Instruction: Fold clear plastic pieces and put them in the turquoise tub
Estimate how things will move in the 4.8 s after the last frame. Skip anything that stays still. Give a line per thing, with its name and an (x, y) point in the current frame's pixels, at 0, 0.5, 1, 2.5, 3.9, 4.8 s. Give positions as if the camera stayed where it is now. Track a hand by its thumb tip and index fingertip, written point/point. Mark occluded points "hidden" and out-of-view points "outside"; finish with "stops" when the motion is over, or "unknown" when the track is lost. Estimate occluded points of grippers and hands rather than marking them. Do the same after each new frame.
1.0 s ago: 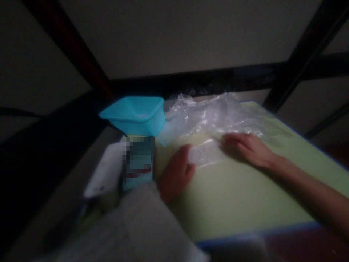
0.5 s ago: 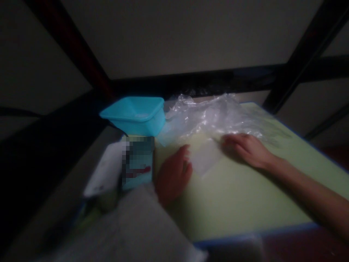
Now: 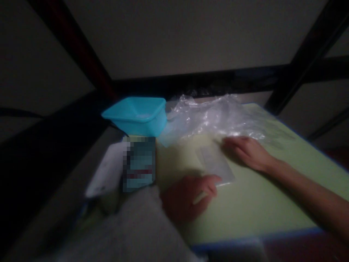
small folded clear plastic piece: (216, 164) (216, 165) (213, 172) (213, 172) (212, 164) (208, 158)
left hand: (211, 198)/(221, 185) (210, 185)/(216, 187) (206, 188)/(211, 191) (201, 175)/(207, 173) (204, 176)/(206, 180) (200, 167)/(192, 148)
right hand: (232, 146)/(222, 143) (231, 148)/(220, 147) (227, 152)/(217, 150) (234, 190)/(240, 199) (233, 176)/(225, 177) (217, 154)/(215, 147)

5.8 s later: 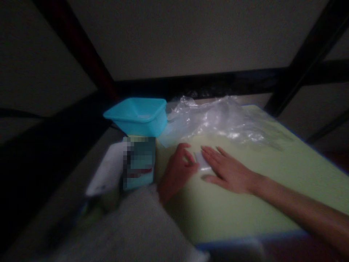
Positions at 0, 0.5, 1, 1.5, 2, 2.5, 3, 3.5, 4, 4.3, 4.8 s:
left hand: (195, 165)/(191, 149) (209, 177)/(210, 159) (217, 190)/(208, 160) (215, 195)/(212, 163) (213, 195)/(208, 161) (214, 195)/(213, 163) (212, 195)/(214, 166) (213, 195)/(214, 164) (206, 186)/(207, 159) (202, 177)/(205, 160) (201, 178)/(205, 162)
right hand: (204, 182)/(201, 154) (206, 185)/(202, 154) (206, 186)/(203, 154) (210, 184)/(205, 152) (213, 183)/(209, 149) (212, 185)/(205, 151) (218, 182)/(210, 149) (213, 184)/(204, 152) (222, 175)/(209, 155) (225, 165)/(221, 167) (223, 168)/(221, 169)

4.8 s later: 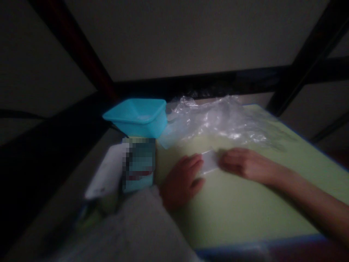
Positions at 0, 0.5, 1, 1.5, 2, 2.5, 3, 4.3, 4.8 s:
small folded clear plastic piece: (210, 162) (210, 162) (211, 163) (210, 164) (213, 167) (213, 179) (199, 162) stops
left hand: (203, 180)/(206, 164) (202, 178)/(207, 162) (202, 174)/(207, 168) (203, 179)/(208, 167) (203, 170)/(208, 158) (210, 172)/(206, 178) (190, 155)/(190, 162) (194, 169)/(192, 151) (195, 170)/(188, 145)
right hand: (225, 169)/(223, 170) (223, 170)/(218, 169) (223, 176)/(217, 173) (221, 171)/(220, 173) (220, 161)/(219, 156) (217, 172)/(213, 163) (207, 154)/(211, 145) (198, 164)/(198, 153) (200, 165)/(199, 151)

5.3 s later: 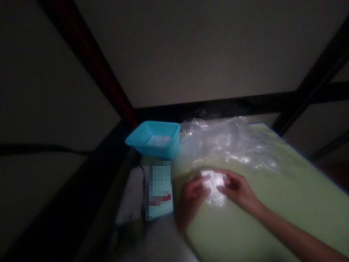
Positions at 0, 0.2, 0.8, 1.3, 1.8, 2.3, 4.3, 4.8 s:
small folded clear plastic piece: (214, 187) (214, 188) (213, 188) (211, 188) (212, 187) (212, 187) (222, 175) (221, 176)
left hand: (210, 190)/(212, 178) (210, 188)/(210, 177) (210, 189)/(206, 170) (209, 189)/(202, 168) (209, 189)/(203, 168) (210, 188)/(207, 171) unknown
right hand: (216, 188)/(213, 174) (216, 189)/(213, 174) (215, 190)/(212, 174) (215, 189)/(210, 177) (215, 189)/(212, 171) (216, 189)/(211, 177) (224, 178)/(224, 165) (224, 177)/(223, 164)

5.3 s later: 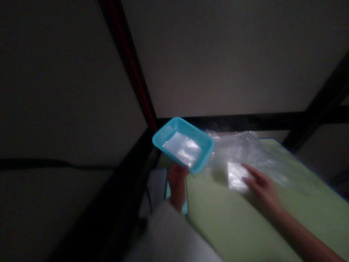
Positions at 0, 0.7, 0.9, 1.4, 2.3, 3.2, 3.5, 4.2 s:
small folded clear plastic piece: (238, 177) (234, 162) (219, 172) (216, 173) (216, 178) stops
turquoise plastic tub: (183, 145) (224, 168) stops
left hand: (187, 164)/(184, 165) (214, 194)/(213, 184) (215, 194)/(214, 185) (213, 194)/(211, 190) (213, 194)/(212, 186) stops
right hand: (244, 178)/(243, 167) (241, 165)/(235, 152) (227, 174)/(216, 164) (224, 181)/(212, 161) (225, 183)/(221, 177) (224, 189)/(219, 179) (224, 190)/(216, 178) (230, 179)/(225, 179)

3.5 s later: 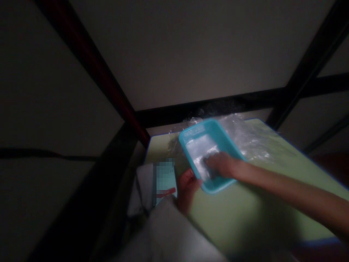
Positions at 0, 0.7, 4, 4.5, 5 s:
small folded clear plastic piece: (205, 165) (206, 166) (207, 165) (207, 163) (185, 145)
turquoise plastic tub: (211, 155) (210, 155) (210, 156) (208, 153) (178, 138)
left hand: (203, 182)/(203, 173) (203, 180)/(203, 172) (199, 172)/(199, 168) (201, 178)/(200, 169) (184, 161)/(181, 158)
right hand: (214, 174)/(205, 165) (218, 164)/(213, 164) (225, 167)/(221, 172) (228, 164)/(224, 172) (223, 179)/(222, 184)

